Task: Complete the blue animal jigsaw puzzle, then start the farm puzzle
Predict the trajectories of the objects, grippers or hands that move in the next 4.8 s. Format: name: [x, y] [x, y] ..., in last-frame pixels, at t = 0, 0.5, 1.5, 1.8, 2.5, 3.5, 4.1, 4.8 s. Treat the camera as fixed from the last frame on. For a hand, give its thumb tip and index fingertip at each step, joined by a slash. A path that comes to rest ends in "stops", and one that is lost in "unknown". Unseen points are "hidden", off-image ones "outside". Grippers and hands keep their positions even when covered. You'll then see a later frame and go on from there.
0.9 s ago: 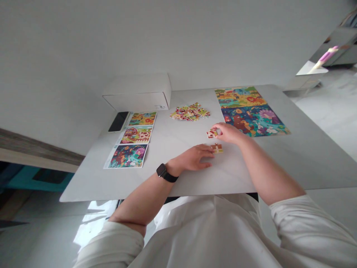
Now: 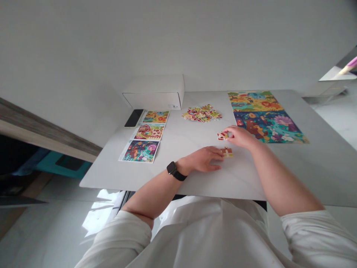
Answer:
red-spotted cream puzzle piece: [223, 136] [222, 136] [225, 143] [225, 143] [224, 143] [223, 137] stops
left hand: [221, 169]/[226, 165] [220, 168]/[226, 164] [220, 169]/[226, 164] [219, 168]/[226, 164] [220, 168]/[226, 164] [220, 168]/[226, 164] [220, 170]/[226, 164] [216, 153]/[206, 158]
right hand: [226, 138]/[222, 134] [226, 138]/[222, 134] [229, 147]/[226, 145] [228, 147]/[225, 145] [226, 147]/[224, 145] [227, 141]/[222, 139] [226, 140]/[221, 138] [229, 142]/[225, 144]

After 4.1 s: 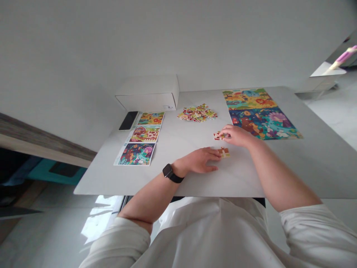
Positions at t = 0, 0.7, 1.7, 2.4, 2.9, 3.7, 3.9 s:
left hand: [218, 170]/[224, 164] [213, 153]/[204, 158] [211, 154]/[204, 159] [211, 155]/[205, 160] [211, 156]/[206, 160] [207, 149]/[208, 150] [207, 149]/[207, 149]
right hand: [223, 139]/[218, 138] [225, 141]/[221, 143] [228, 151]/[225, 151] [224, 139]/[222, 134] [224, 139]/[222, 134] [226, 123]/[221, 125] [224, 120]/[219, 115]

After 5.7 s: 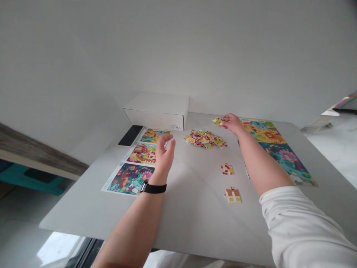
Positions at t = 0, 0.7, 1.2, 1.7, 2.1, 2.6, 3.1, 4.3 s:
lime green patterned puzzle piece: [218, 121] [210, 162] [208, 158] [209, 158] [211, 159] [212, 161] [210, 160] [228, 150]
left hand: [174, 139]/[171, 138] [210, 163]/[204, 160] [208, 160]/[199, 160] [208, 159]/[201, 158] [213, 167]/[206, 157] [210, 173]/[207, 154] [210, 170]/[207, 152] [208, 167]/[208, 162]
right hand: [220, 123]/[220, 119] [215, 163]/[215, 156] [212, 164]/[214, 162] [213, 163]/[216, 166] [218, 158]/[218, 161] [217, 158]/[218, 160] [217, 158]/[217, 161] [231, 157]/[230, 153]

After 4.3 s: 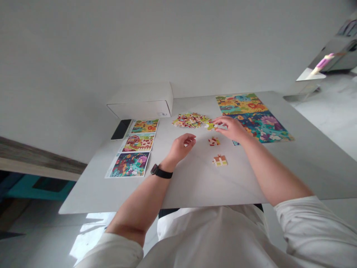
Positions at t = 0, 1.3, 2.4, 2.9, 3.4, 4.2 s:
lime green patterned puzzle piece: [211, 124] [212, 135] stops
left hand: [195, 142]/[195, 138] [210, 153]/[215, 146] [210, 152]/[214, 145] [209, 150]/[213, 143] [173, 128]/[171, 120] [177, 126]/[174, 116]
right hand: [215, 130]/[213, 126] [216, 137]/[213, 137] [216, 136]/[212, 136] [215, 137]/[212, 136] [218, 131]/[215, 130] [213, 118]/[209, 118]

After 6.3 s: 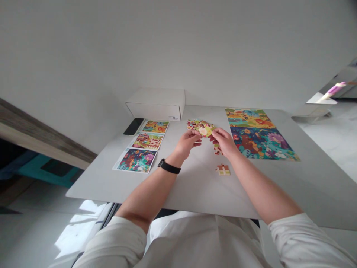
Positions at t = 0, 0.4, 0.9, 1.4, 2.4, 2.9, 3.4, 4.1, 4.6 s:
peach and yellow-green puzzle piece: [206, 130] [205, 132] [202, 141] [205, 138] [201, 139] [190, 148] [180, 159] stops
left hand: [203, 135]/[198, 136] [202, 134]/[198, 135] [201, 133]/[199, 136] [204, 135]/[198, 138] [201, 135]/[196, 137] [186, 144]/[184, 144] [173, 131]/[172, 135] [177, 159]/[174, 152] unknown
right hand: [211, 131]/[212, 135] [210, 133]/[210, 132] [204, 141]/[204, 141] [206, 137]/[208, 138] [206, 143]/[203, 138] [195, 152]/[192, 148] [183, 163]/[183, 160] [184, 163]/[182, 160] [191, 165]/[184, 156]

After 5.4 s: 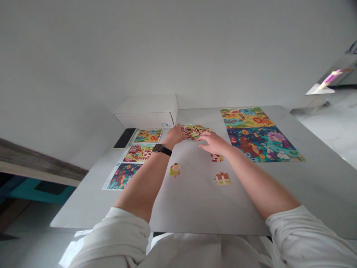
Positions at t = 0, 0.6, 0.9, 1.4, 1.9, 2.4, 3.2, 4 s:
pale blue-green puzzle piece: hidden hidden hidden hidden [184, 126] [180, 123] [202, 129] [199, 137]
left hand: [186, 137]/[183, 130] [180, 135]/[177, 126] [178, 137]/[174, 132] [180, 129]/[184, 124] [181, 129]/[184, 125] [177, 122]/[178, 117] [198, 131]/[194, 127] [192, 143]/[195, 133]
right hand: [199, 146]/[197, 142] [202, 139]/[199, 136] [204, 138]/[201, 136] [204, 137]/[202, 135] [205, 135]/[201, 135] [205, 133]/[201, 131] [205, 131]/[207, 131] [201, 138]/[204, 137]

